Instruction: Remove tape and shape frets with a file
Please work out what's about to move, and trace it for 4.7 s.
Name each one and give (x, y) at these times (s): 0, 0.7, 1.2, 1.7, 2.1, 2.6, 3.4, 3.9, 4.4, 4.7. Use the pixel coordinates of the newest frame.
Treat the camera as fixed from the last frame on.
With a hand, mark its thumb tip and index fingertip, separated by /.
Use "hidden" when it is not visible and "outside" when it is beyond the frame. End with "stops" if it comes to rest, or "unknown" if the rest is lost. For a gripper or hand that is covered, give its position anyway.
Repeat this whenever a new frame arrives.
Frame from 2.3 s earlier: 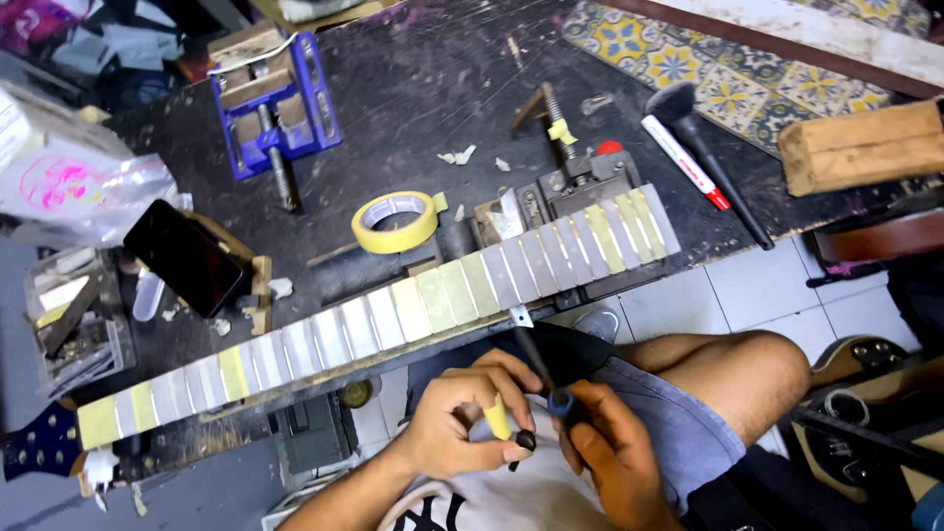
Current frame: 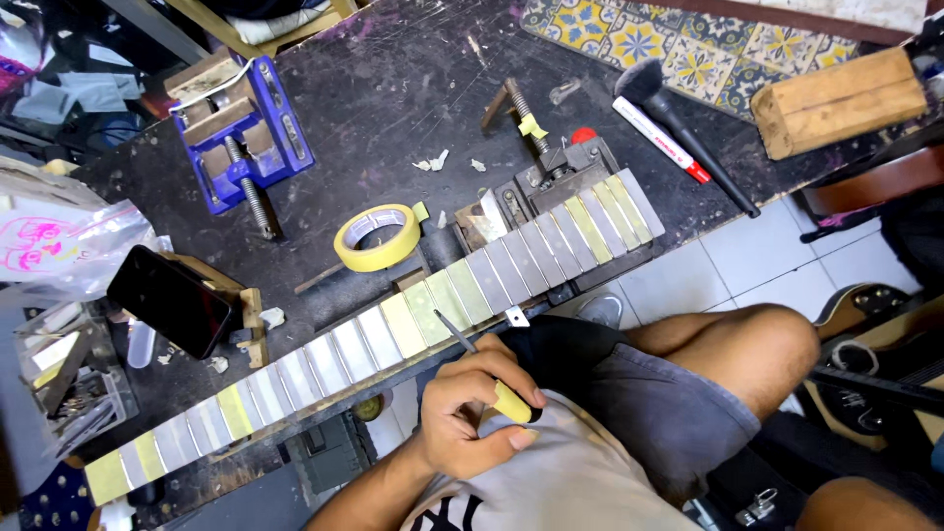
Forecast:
file with black and blue handle: (481, 358) (482, 351) (496, 356) (619, 380) (692, 386) (657, 372) (651, 364) (655, 358) (599, 351) (590, 337)
left hand: (534, 430)/(519, 417) (532, 419)/(522, 411) (523, 434)/(535, 423) (522, 446)/(539, 427) (471, 425)/(485, 407) (470, 306)/(447, 307) (536, 302)/(527, 262) (535, 300)/(528, 272) (531, 299)/(530, 295) (536, 296)/(537, 276)

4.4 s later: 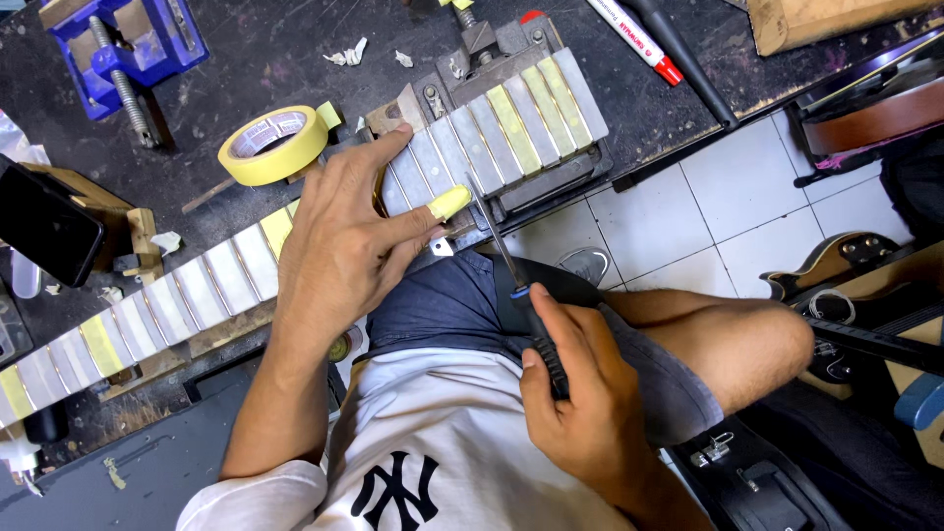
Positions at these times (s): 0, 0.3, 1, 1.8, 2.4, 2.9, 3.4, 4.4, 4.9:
file with black and blue handle: (519, 288) (508, 271) (515, 262) (497, 253) (510, 247) (491, 206) (498, 227) (482, 186) (487, 201)
left hand: (440, 224)/(442, 219) (446, 219)/(449, 196) (448, 218)/(446, 187) unknown
right hand: (537, 352)/(538, 290) (526, 333)/(522, 279) (531, 318)/(516, 267) (527, 304)/(509, 266) (534, 307)/(517, 263) (510, 283)/(498, 228) (518, 286)/(506, 231) (506, 277)/(493, 214) (503, 280)/(493, 212)

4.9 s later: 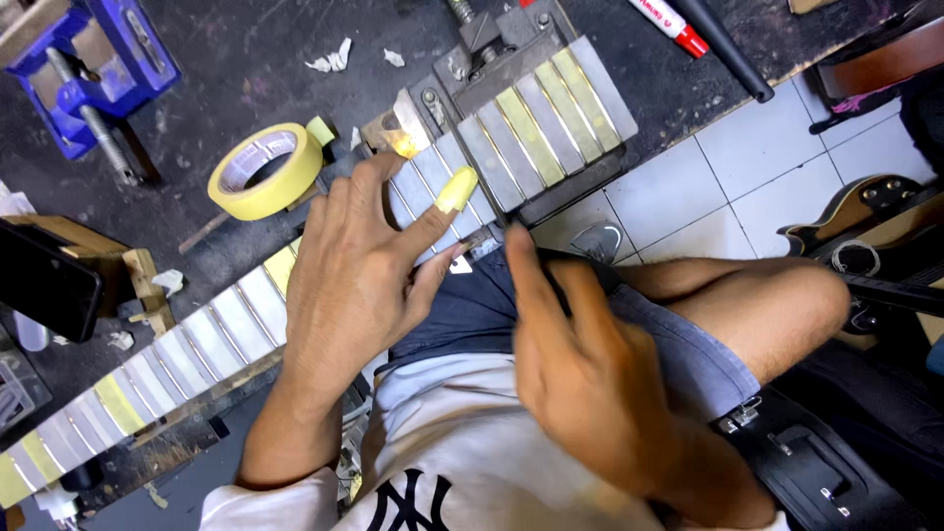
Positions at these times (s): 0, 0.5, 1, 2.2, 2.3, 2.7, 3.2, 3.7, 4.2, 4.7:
file with black and blue handle: (507, 221) (519, 261) (494, 204) (521, 280) (521, 274) (539, 280) (528, 261) (549, 294) (552, 297) (542, 290)
left hand: (458, 239)/(451, 199) (460, 243)/(453, 201) (463, 244)/(459, 188) (454, 249)/(444, 228) (457, 246)/(447, 225) (446, 247)/(452, 199) (449, 246)/(457, 177) (446, 239)/(480, 216) (442, 242)/(483, 212) (461, 247)/(469, 228)
right hand: (533, 306)/(516, 235) (546, 327)/(521, 267) (522, 301)/(503, 230) (544, 344)/(517, 292) (547, 340)/(522, 287) (556, 338)/(542, 285) (541, 322)/(529, 264) (565, 349)/(554, 302) (563, 340)/(558, 292) (559, 339)/(549, 298)

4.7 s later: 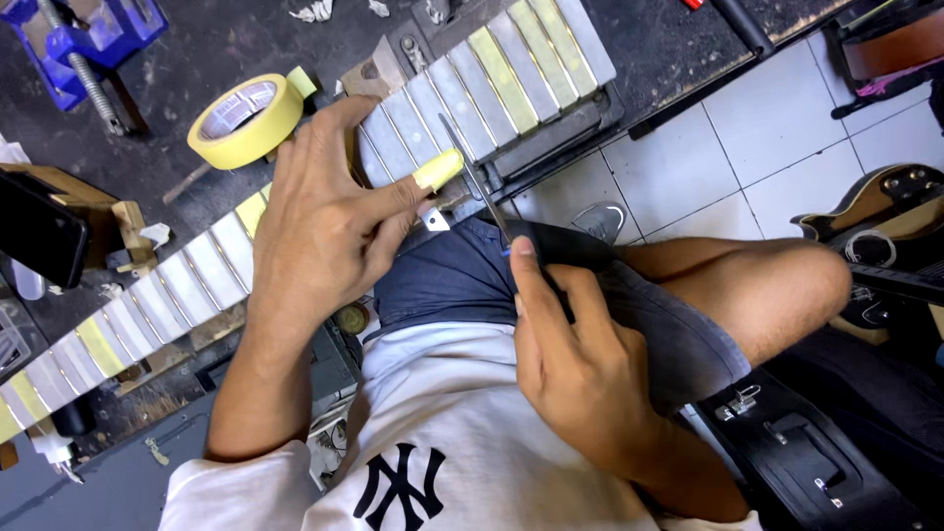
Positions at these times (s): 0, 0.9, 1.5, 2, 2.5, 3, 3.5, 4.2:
file with black and blue handle: (510, 242) (485, 193) (525, 260) (540, 227) (547, 240) (553, 243) (552, 245) (528, 258)
left hand: (429, 196)/(439, 177) (419, 187)/(451, 149) (410, 191)/(453, 151) (372, 402)/(392, 374) (286, 455)/(249, 373) (371, 332)/(358, 235) (414, 278)/(401, 188) (440, 205)/(417, 189)
right hand: (526, 294)/(516, 250) (509, 262)/(504, 202) (547, 301)/(541, 246) (566, 274)/(562, 221) (574, 289)/(571, 234) (574, 293)/(577, 238) (575, 294)/(576, 242) (556, 319)/(554, 253)

